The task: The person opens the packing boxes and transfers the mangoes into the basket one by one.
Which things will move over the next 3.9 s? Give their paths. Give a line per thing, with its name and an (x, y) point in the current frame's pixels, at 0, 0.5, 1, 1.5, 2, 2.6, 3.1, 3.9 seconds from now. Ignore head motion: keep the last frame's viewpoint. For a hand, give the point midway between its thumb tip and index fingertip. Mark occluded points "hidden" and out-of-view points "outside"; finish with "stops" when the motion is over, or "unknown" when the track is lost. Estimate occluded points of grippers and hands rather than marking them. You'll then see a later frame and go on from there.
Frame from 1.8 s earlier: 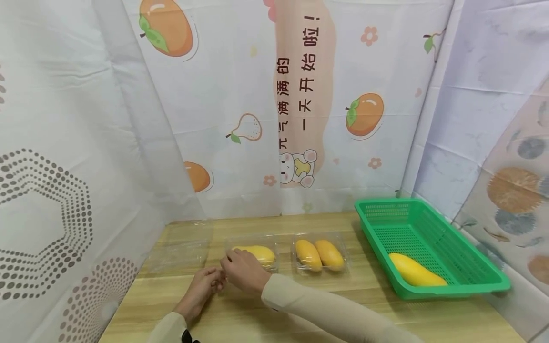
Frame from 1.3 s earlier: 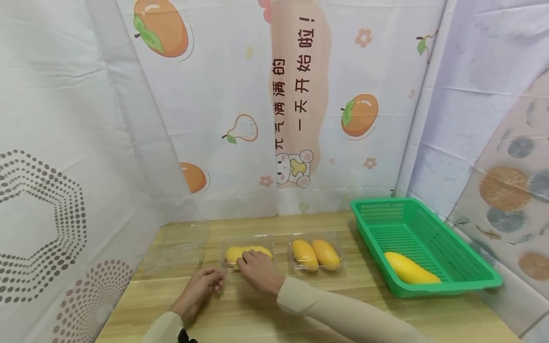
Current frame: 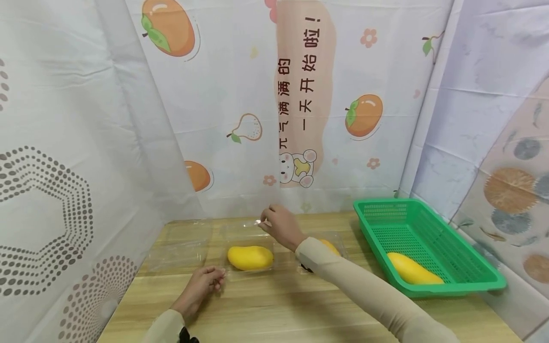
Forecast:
right hand: (258, 226) (265, 215) (271, 212) (273, 223) (277, 235) (277, 235) (276, 237) (260, 246)

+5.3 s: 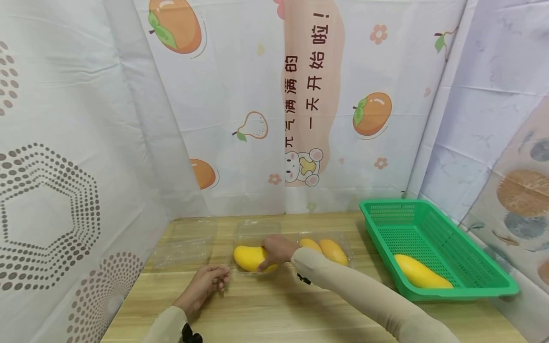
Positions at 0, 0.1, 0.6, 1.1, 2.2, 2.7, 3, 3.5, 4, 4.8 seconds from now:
large yellow mango: (255, 258) (255, 258) (255, 258) (255, 251) (272, 233) (287, 225) (295, 222) (305, 217) (317, 211) (340, 205)
right hand: (257, 266) (257, 266) (257, 265) (257, 256) (275, 239) (291, 233) (298, 231) (308, 226) (320, 219) (343, 213)

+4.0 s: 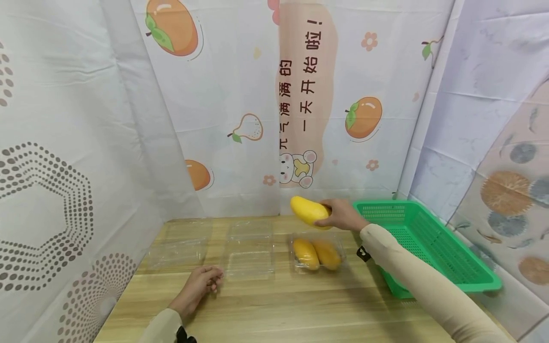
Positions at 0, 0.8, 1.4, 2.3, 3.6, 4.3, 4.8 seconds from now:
large yellow mango: (311, 212) (334, 205) (352, 203) (380, 209) (406, 231) (408, 240) (409, 241)
right hand: (314, 219) (336, 214) (355, 213) (383, 216) (412, 240) (415, 246) (415, 248)

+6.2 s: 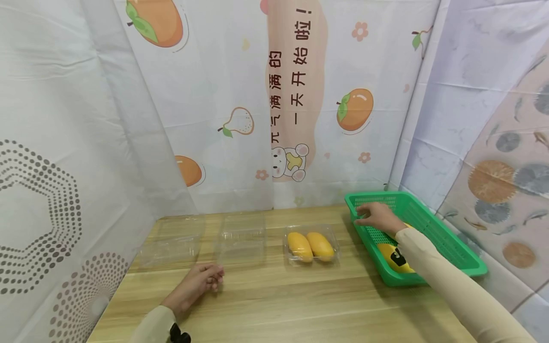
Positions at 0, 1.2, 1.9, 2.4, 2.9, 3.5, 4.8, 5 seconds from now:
left hand: (220, 274) (264, 276) (278, 269) (281, 265) (284, 264) (286, 262) stops
right hand: (355, 219) (313, 241) (298, 252) (292, 257) (290, 264) (288, 261) stops

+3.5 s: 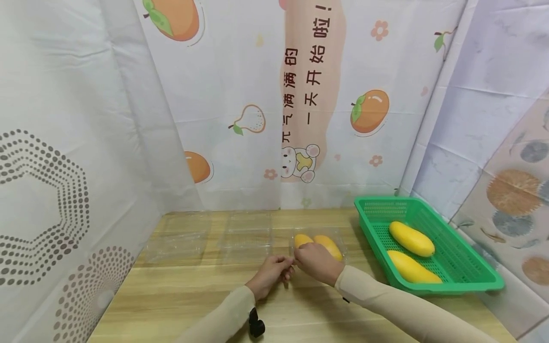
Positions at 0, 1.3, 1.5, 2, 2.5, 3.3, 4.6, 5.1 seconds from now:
clear plastic clamshell box: (318, 248) (318, 247) (318, 247) (317, 248) (318, 245) (318, 239) stops
right hand: (295, 265) (297, 260) (297, 262) (315, 259) (319, 235) (339, 212) (338, 225) (337, 232)

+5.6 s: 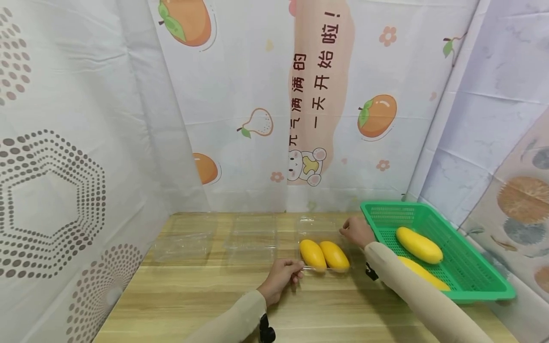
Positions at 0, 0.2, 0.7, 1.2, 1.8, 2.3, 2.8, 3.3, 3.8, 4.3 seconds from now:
small orange-yellow mango: (335, 256) (335, 256) (335, 256) (333, 255) (331, 254) (330, 254) (330, 252) (330, 250) (330, 242) (330, 235)
right hand: (341, 234) (342, 235) (339, 254) (336, 266) (332, 264) (333, 262) (332, 262) (333, 260) (331, 250) (332, 240)

